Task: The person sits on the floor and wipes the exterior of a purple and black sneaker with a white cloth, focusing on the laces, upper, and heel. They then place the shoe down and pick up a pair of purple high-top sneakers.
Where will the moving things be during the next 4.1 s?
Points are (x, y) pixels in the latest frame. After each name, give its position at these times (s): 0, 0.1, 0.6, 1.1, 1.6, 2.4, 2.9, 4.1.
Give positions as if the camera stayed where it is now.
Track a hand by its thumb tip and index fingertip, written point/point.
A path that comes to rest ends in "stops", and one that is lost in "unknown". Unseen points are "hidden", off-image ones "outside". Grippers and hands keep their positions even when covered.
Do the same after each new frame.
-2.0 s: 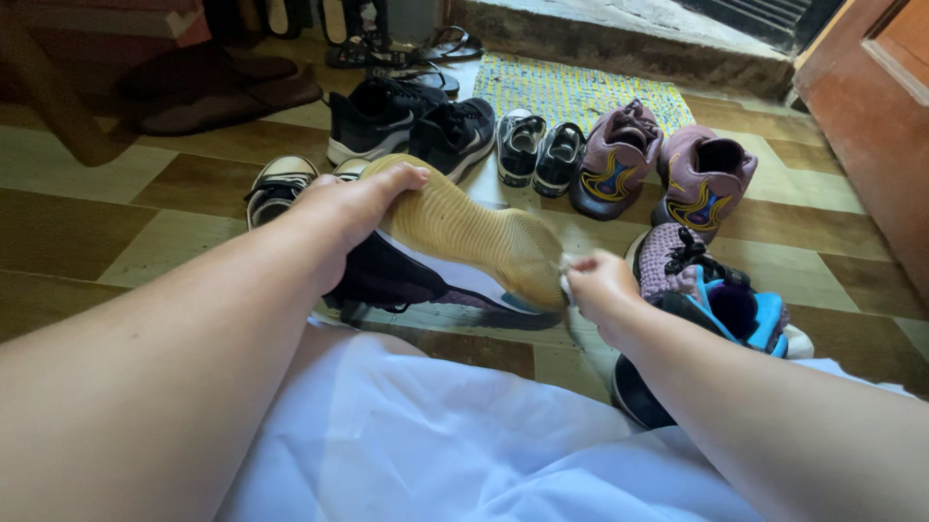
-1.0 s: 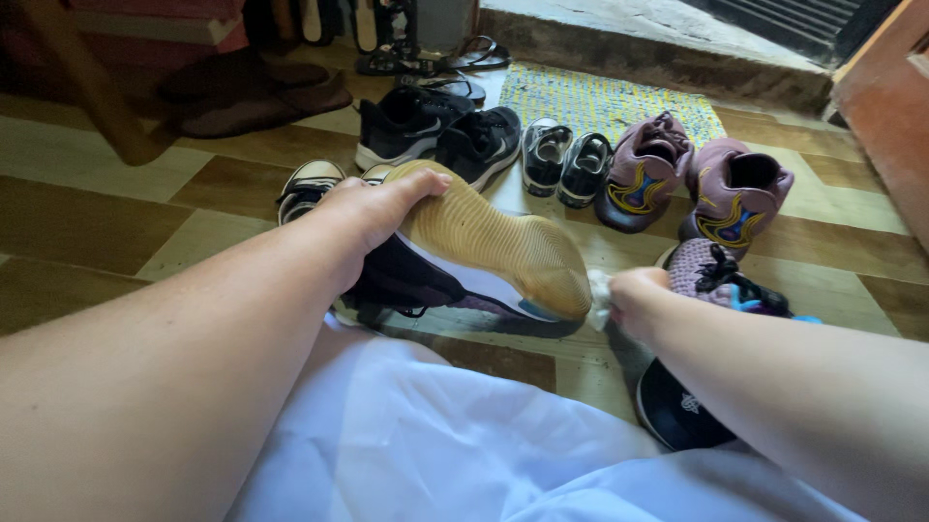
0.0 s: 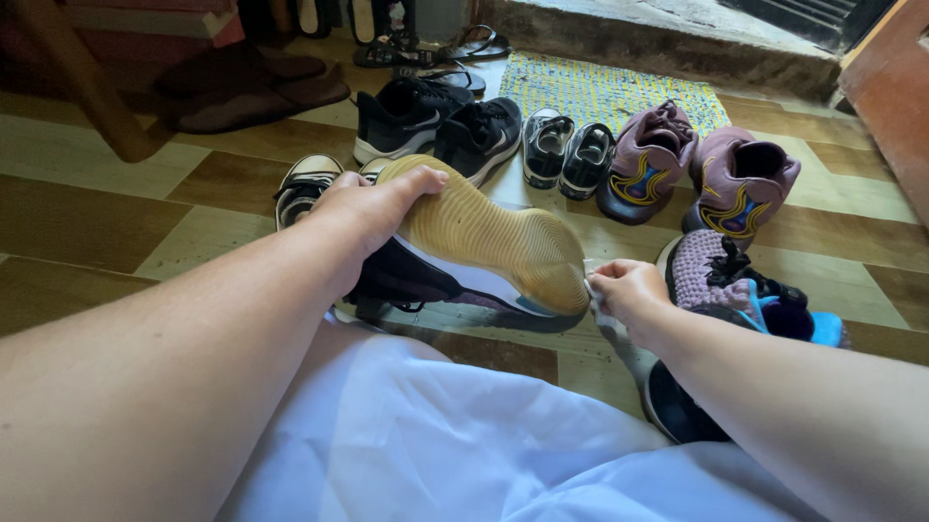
purple and black knit sneaker with gum sole: (472, 252) (474, 252) (472, 254) (482, 251) (484, 249) (498, 235) (568, 264) (566, 282)
purple and black knit sneaker with blue lining: (726, 307) (726, 307) (726, 307) (726, 307) (726, 307) (726, 307) (726, 307) (748, 370)
white cloth: (589, 281) (595, 287) (589, 268) (558, 218) (581, 238) (610, 195) hidden (745, 251)
left hand: (441, 179)/(382, 196) (443, 181)/(382, 196) (446, 184)/(385, 198) (465, 198)/(403, 199) (468, 196)/(398, 198) (489, 184)/(387, 173) (533, 318)/(555, 262) (596, 371)/(588, 365)
right hand: (589, 276)/(590, 281) (590, 279)/(591, 283) (589, 265)/(590, 269) (565, 213)/(566, 217) (578, 227)/(583, 245) (628, 191)/(631, 181) (730, 238)/(727, 234) (732, 288)/(737, 308)

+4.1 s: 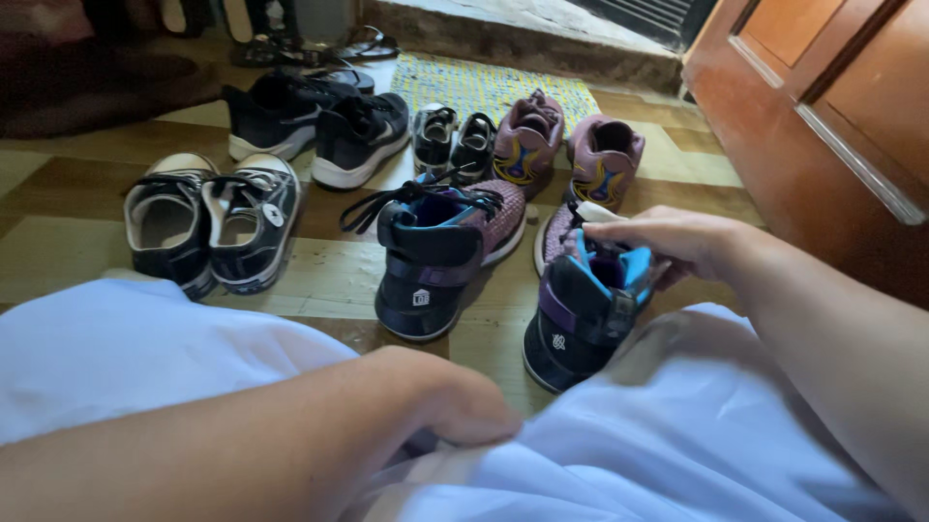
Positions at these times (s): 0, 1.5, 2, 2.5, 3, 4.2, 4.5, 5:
purple and black knit sneaker with gum sole: (447, 249) (427, 169) (432, 196) (435, 193) (437, 193) (441, 199) (433, 196) (416, 193)
purple and black knit sneaker with blue lining: (586, 297) (475, 300) stops
white cloth: (595, 213) (606, 211) (577, 206) (478, 136) (488, 144) (546, 161) (476, 154) (440, 168)
left hand: (479, 325)/(475, 323) (408, 258)/(405, 192) (398, 289)/(409, 227) (395, 276)/(423, 246) (392, 272)/(424, 251) (401, 258)/(428, 254) (398, 260)/(429, 250) (395, 268)/(426, 240)
right hand: (587, 244)/(597, 264) (609, 206)/(615, 205) (570, 200)/(575, 209) (484, 144)/(502, 139) (509, 160)/(498, 146) (554, 166)/(553, 154) (500, 163)/(492, 152) (449, 185)/(443, 169)

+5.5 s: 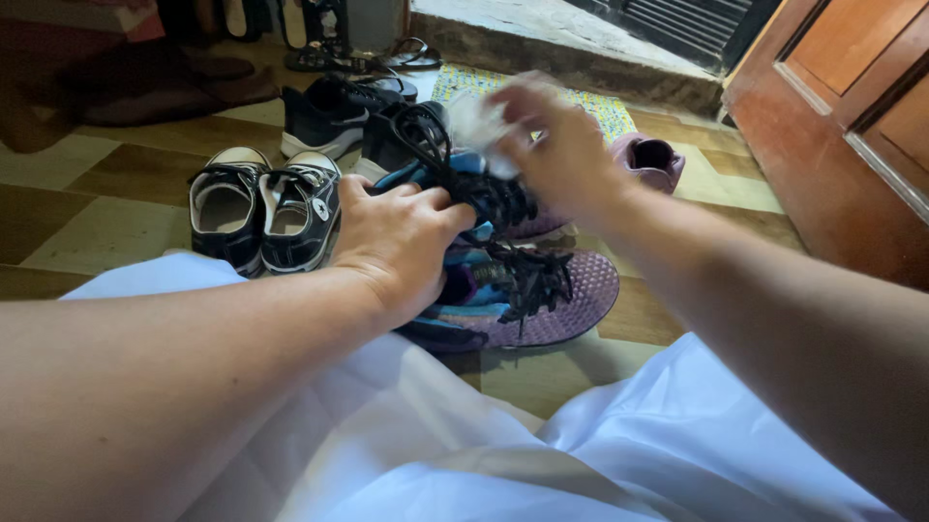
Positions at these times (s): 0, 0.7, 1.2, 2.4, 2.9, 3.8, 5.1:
purple and black knit sneaker with gum sole: (472, 196) (480, 197) (469, 185) (490, 197) (493, 200) (485, 206) (485, 190)
white cloth: (479, 130) (537, 191) (503, 210) (576, 184) (549, 153) (497, 161) (511, 207)
right hand: (505, 146)/(498, 115) (547, 206)/(548, 194) (508, 230)/(500, 219) (573, 181)/(580, 155) (532, 148)/(540, 130) (505, 178)/(495, 148) (510, 192)/(510, 193)

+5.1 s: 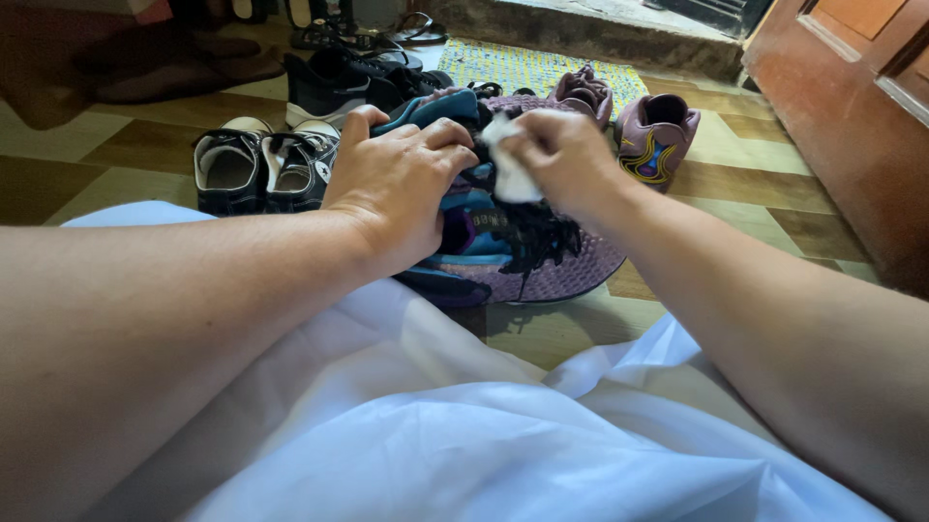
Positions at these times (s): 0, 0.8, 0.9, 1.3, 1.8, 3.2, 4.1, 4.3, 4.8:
purple and black knit sneaker with gum sole: (479, 133) (489, 135) (489, 135) (494, 140) (483, 137) (488, 141) (470, 164) (374, 122) (374, 122)
white cloth: (509, 160) (523, 181) (530, 175) (613, 147) (534, 147) (592, 180) (596, 219) (543, 176) (587, 174)
left hand: (434, 213)/(469, 167) (434, 214)/(471, 160) (435, 216)/(469, 163) (441, 218)/(467, 147) (441, 223)/(497, 163) (444, 219)/(459, 170) (422, 178)/(432, 130) (481, 150)/(465, 84) (506, 230)/(519, 219)
right hand: (508, 142)/(509, 145) (506, 164)/(510, 169) (519, 154)/(517, 166) (626, 123)/(618, 126) (539, 143)/(535, 131) (595, 181)/(588, 166) (595, 213)/(592, 199) (560, 182)/(559, 165) (586, 184)/(580, 177)

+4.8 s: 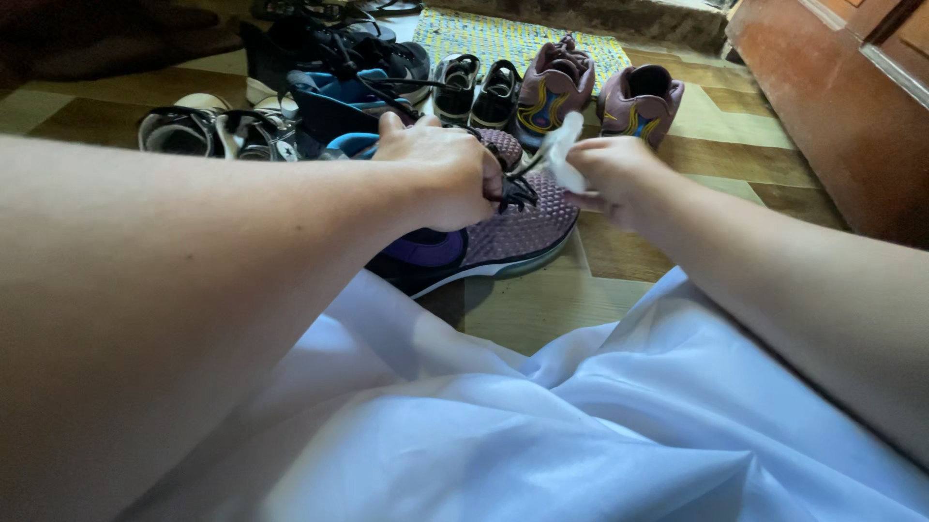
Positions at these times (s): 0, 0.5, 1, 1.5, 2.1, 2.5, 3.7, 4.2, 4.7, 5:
white cloth: (563, 154) (511, 135) (510, 144) (476, 137) (479, 139) (498, 140) (518, 145) (478, 126) (500, 173) (535, 192)
left hand: (478, 214)/(492, 202) (489, 97)/(464, 74) (511, 113)/(490, 112) (462, 76)/(465, 102) (463, 89)/(473, 105) (476, 97)/(471, 114) (445, 76)/(453, 98) (457, 76)/(464, 93) (457, 109)/(441, 133) (455, 170)/(423, 140)
right hand: (563, 164)/(557, 157) (503, 132)/(495, 129) (501, 126)/(501, 115) (478, 127)/(470, 126) (479, 130)/(470, 122) (499, 127)/(492, 126) (526, 130)/(515, 125) (487, 115)/(483, 114) (522, 172)/(505, 149) (555, 197)/(534, 183)

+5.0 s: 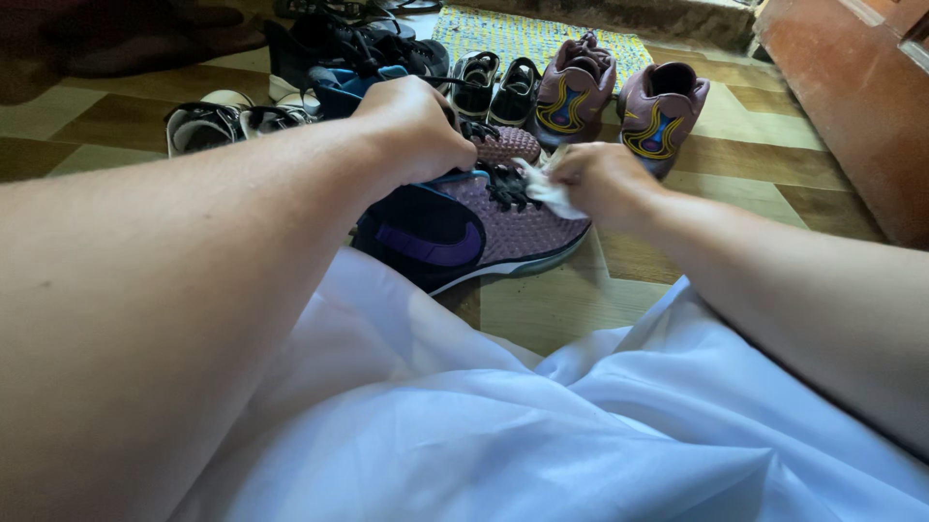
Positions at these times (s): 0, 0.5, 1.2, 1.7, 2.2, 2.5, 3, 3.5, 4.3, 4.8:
purple and black knit sneaker with blue lining: (470, 226) (470, 226) (467, 226) (458, 215) (457, 220) (463, 213) (469, 218) (462, 219) (460, 220) (493, 203)
white cloth: (549, 188) (524, 184) (594, 202) (512, 207) (497, 219) (583, 190) (581, 176) (573, 197) (564, 192) (583, 157)
left hand: (468, 166)/(437, 135) (463, 161)/(424, 158) (469, 170)/(445, 121) (454, 161)/(435, 136) (459, 161)/(438, 138) (456, 163)/(437, 140) (465, 178)/(447, 148) (463, 180)/(443, 148) (389, 144)/(371, 99) (394, 180)/(437, 141)
right hand: (569, 194)/(548, 179) (544, 196)/(525, 184) (607, 202)/(593, 185) (519, 204)/(514, 191) (507, 213)/(503, 195) (583, 181)/(584, 179) (595, 186)/(593, 173) (567, 202)/(572, 191) (564, 197)/(562, 179) (588, 161)/(582, 149)

